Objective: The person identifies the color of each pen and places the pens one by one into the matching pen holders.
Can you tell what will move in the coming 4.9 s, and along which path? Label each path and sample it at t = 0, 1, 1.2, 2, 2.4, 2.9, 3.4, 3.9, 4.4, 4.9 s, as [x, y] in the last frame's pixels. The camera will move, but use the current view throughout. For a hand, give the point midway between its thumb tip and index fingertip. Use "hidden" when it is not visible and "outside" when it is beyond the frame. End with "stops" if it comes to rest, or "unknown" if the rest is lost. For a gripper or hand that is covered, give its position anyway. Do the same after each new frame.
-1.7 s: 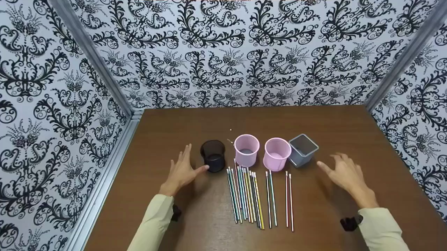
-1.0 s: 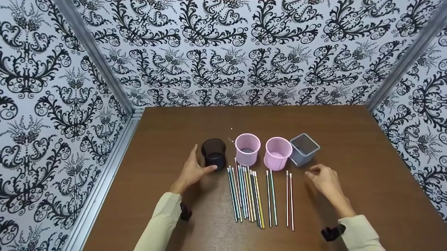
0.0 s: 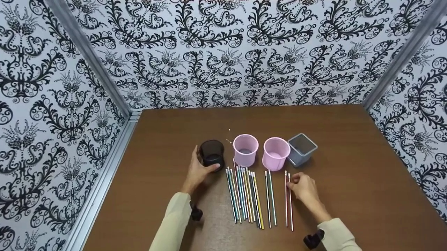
red pencil with white eraser: [291, 202] [290, 202] [290, 202] [288, 190] [269, 172] [252, 149] [234, 140] [225, 134] [223, 137] [222, 143]
right hand: [292, 183] [290, 184] [290, 184] [283, 169] [269, 153] [251, 134] [235, 127] [230, 121] [226, 127] [225, 134]

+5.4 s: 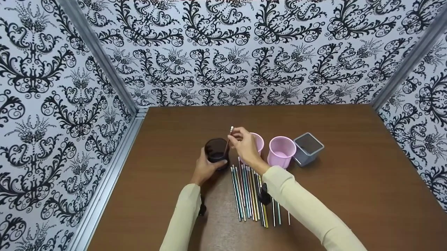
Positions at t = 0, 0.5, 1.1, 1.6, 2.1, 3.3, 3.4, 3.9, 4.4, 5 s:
red pencil with white eraser: [288, 217] [288, 217] [288, 217] [288, 217] [288, 217] [288, 195] [288, 195] [287, 197] [286, 196] [280, 184]
right hand: [230, 136] [232, 140] [238, 140] [244, 143] [263, 150] [285, 181] [285, 181] [284, 182] [280, 178] [276, 171]

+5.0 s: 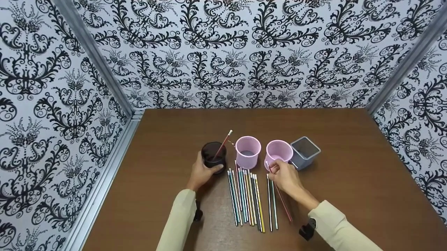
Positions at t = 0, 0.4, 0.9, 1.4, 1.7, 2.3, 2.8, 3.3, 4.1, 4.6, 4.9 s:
red pencil with white eraser: [279, 192] [274, 182] [265, 170] [256, 154] [250, 145] [240, 137] [235, 136] [231, 142] [226, 147] stops
right hand: [272, 175] [269, 165] [263, 152] [258, 137] [255, 130] [249, 126] [245, 124] [241, 134] [232, 143] stops

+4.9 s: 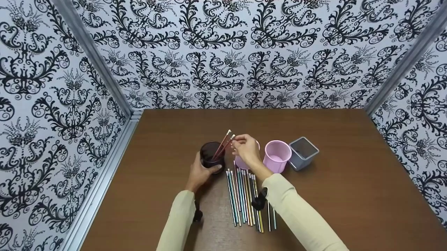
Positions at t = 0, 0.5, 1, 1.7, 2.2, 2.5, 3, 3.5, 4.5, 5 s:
red pencil with white eraser: [237, 185] [237, 185] [237, 185] [237, 185] [238, 186] [238, 186] [238, 185] [236, 178] [233, 156] [235, 139]
right hand: [234, 143] [238, 151] [237, 167] [237, 179] [238, 180] [238, 179] [238, 178] [236, 172] [235, 152] [239, 137]

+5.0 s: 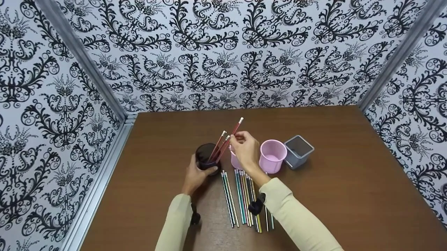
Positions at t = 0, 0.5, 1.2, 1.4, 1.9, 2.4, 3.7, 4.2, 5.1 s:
red pencil with white eraser: [230, 140] [226, 142] [221, 146] stops
right hand: [234, 138] [229, 141] [224, 149] [223, 151] [221, 153] [223, 153] [241, 178] [246, 185] [241, 183]

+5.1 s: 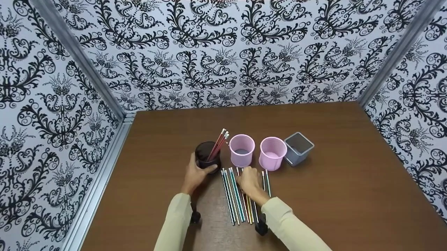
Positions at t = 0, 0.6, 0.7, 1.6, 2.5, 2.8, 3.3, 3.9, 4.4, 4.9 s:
red pencil with white eraser: [242, 195] [239, 186] [237, 183] [229, 142] [224, 145] [223, 144] [221, 146] stops
right hand: [241, 180] [235, 169] [234, 167] [240, 133] [232, 139] [231, 138] [229, 142] [228, 145] [233, 144] [252, 146]

